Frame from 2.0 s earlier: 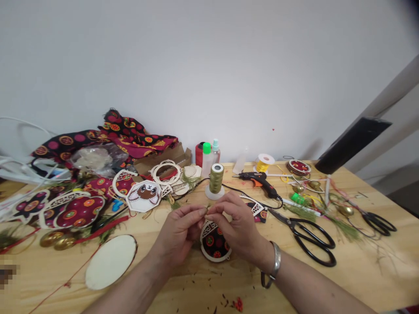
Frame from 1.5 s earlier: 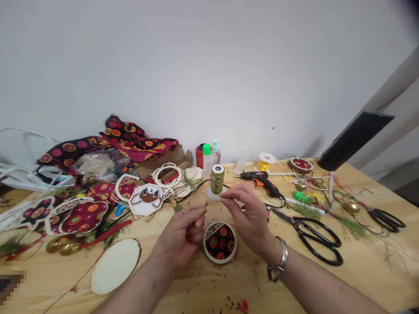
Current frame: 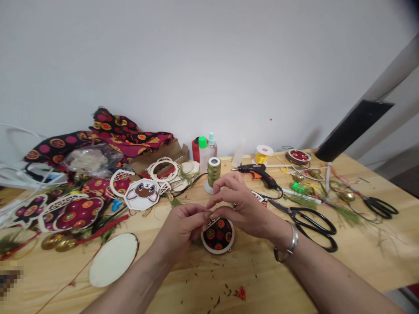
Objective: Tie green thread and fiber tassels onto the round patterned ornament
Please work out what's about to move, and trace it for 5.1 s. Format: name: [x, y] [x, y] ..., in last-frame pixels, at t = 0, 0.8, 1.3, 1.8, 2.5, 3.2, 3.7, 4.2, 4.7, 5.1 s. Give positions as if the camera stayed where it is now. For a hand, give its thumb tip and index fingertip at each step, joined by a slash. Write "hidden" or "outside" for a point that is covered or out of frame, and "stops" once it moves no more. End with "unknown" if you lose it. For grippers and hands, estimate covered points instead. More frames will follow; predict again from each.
green thread tassel: [209, 215] [212, 217] [205, 206] [205, 210] [205, 210] [208, 211] stops
left hand: [213, 212]/[212, 217] [214, 215]/[210, 222] [204, 207]/[196, 215] [207, 206]/[205, 211] [207, 208]/[206, 210] [210, 209]/[210, 212] [211, 211]/[212, 213] [212, 214]/[214, 216] stops
right hand: [213, 208]/[209, 210] [215, 206]/[216, 209] [214, 203]/[209, 207] [211, 206]/[210, 212] [209, 210]/[214, 214] [214, 206]/[217, 214] [216, 212]/[220, 219] [216, 212]/[221, 220] [215, 211]/[220, 217] [214, 211]/[219, 214]

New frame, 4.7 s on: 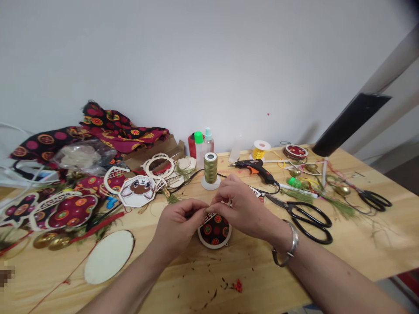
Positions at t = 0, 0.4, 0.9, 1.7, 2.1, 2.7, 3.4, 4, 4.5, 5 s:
green thread tassel: [208, 208] [207, 208] [206, 207] [205, 208] [204, 206] [206, 205] [199, 198] [200, 208] [203, 204] [197, 198]
left hand: [209, 211]/[212, 212] [208, 210]/[212, 210] [207, 210]/[213, 209] [206, 210]/[212, 210] [205, 209]/[211, 211] [205, 206]/[208, 209] [199, 198]/[194, 207] [204, 204]/[205, 209] [205, 203]/[205, 206] [198, 199]/[191, 210]
right hand: [211, 206]/[216, 212] [210, 206]/[215, 209] [209, 205]/[208, 209] [207, 205]/[206, 210] [209, 203]/[208, 210] [211, 197]/[213, 204] [212, 194]/[209, 193] [205, 204]/[203, 210] [209, 197]/[206, 205] [215, 187]/[213, 186]

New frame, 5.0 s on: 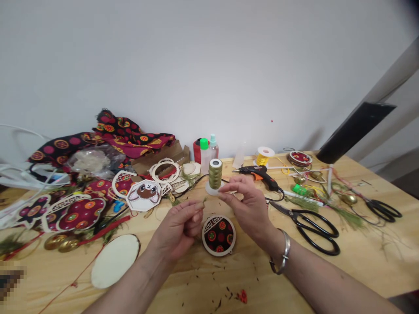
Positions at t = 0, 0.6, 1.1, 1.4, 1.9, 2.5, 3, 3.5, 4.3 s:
green thread tassel: [204, 204] [207, 209] [209, 213] [212, 215] [217, 219] [217, 219] [215, 220] [214, 218] [211, 217]
left hand: [204, 205]/[197, 215] [208, 207]/[208, 211] [211, 211]/[211, 214] [213, 212]/[212, 216] [217, 219]/[217, 222] [219, 222]/[219, 224] [219, 223]/[220, 224] [218, 220]/[219, 221] [216, 219]/[219, 220]
right hand: [221, 193]/[219, 192] [213, 206]/[211, 212] [213, 211]/[214, 216] [219, 212]/[218, 218] [227, 216]/[225, 224] [227, 217]/[225, 227] [222, 216]/[222, 225] [218, 216]/[220, 219] [217, 216]/[211, 219]

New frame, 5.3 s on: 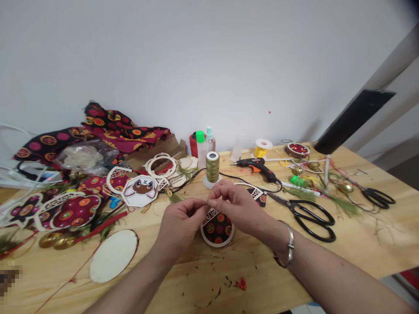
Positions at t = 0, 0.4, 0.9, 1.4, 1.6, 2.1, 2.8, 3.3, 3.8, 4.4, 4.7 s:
green thread tassel: [207, 204] [207, 204] [197, 200] [195, 204] [194, 203] [208, 202] [207, 201] [202, 199] [200, 201] [199, 201] [197, 199]
left hand: [211, 206]/[212, 211] [210, 204]/[210, 211] [199, 197]/[199, 199] [195, 194]/[198, 197] [196, 194]/[198, 204] [208, 203]/[211, 212] [206, 202]/[209, 207] [201, 202]/[203, 201] [199, 200]/[201, 201] [200, 201]/[201, 201] [198, 198]/[198, 200]
right hand: [210, 201]/[210, 207] [208, 203]/[208, 209] [202, 217]/[202, 224] [201, 223]/[199, 230] [203, 232]/[208, 242] [211, 195]/[211, 202] [210, 197]/[205, 200] [201, 209]/[197, 208] [203, 209]/[206, 216] [209, 218]/[216, 228] [221, 214]/[227, 227]

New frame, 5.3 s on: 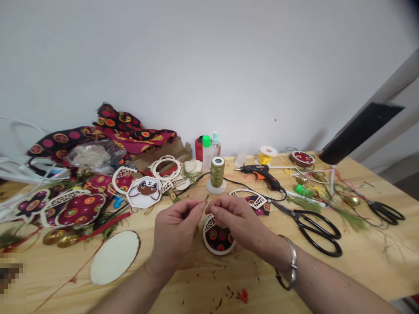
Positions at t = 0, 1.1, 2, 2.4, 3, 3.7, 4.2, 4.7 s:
large black scissors: [308, 225] [308, 225] [308, 225] [308, 225] [308, 225] [311, 233] [257, 226] [245, 215]
left hand: [204, 204]/[205, 205] [206, 203]/[207, 205] [204, 198]/[206, 204] [214, 206]/[218, 210] [211, 203]/[213, 211] [204, 200]/[207, 204] stops
right hand: [211, 209]/[210, 219] [213, 218]/[209, 221] [194, 299]/[209, 295] [215, 203]/[214, 202] [246, 178]/[238, 178] [332, 238]/[318, 231] [253, 232]/[255, 213] [239, 220]/[247, 204]

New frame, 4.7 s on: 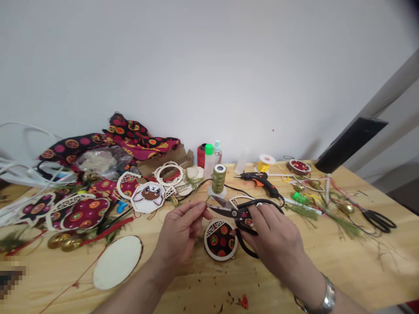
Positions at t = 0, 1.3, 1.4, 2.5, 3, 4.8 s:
green thread tassel: [205, 204] [203, 203] [204, 204] [200, 209] [201, 205] [197, 245]
large black scissors: [245, 220] [242, 221] [242, 221] [236, 222] [248, 224] [315, 232]
round black patterned ornament: [221, 240] [221, 240] [221, 240] [221, 240] [221, 240] [215, 223]
left hand: [206, 203]/[208, 210] [204, 202]/[206, 205] [204, 202]/[207, 206] [203, 203]/[205, 202] [203, 201]/[204, 203] [194, 247]/[199, 252]
right hand: [240, 225]/[247, 210] [235, 227]/[244, 215] [236, 227]/[244, 216] [230, 229]/[241, 215] [244, 227]/[250, 224] [220, 224]/[221, 216]

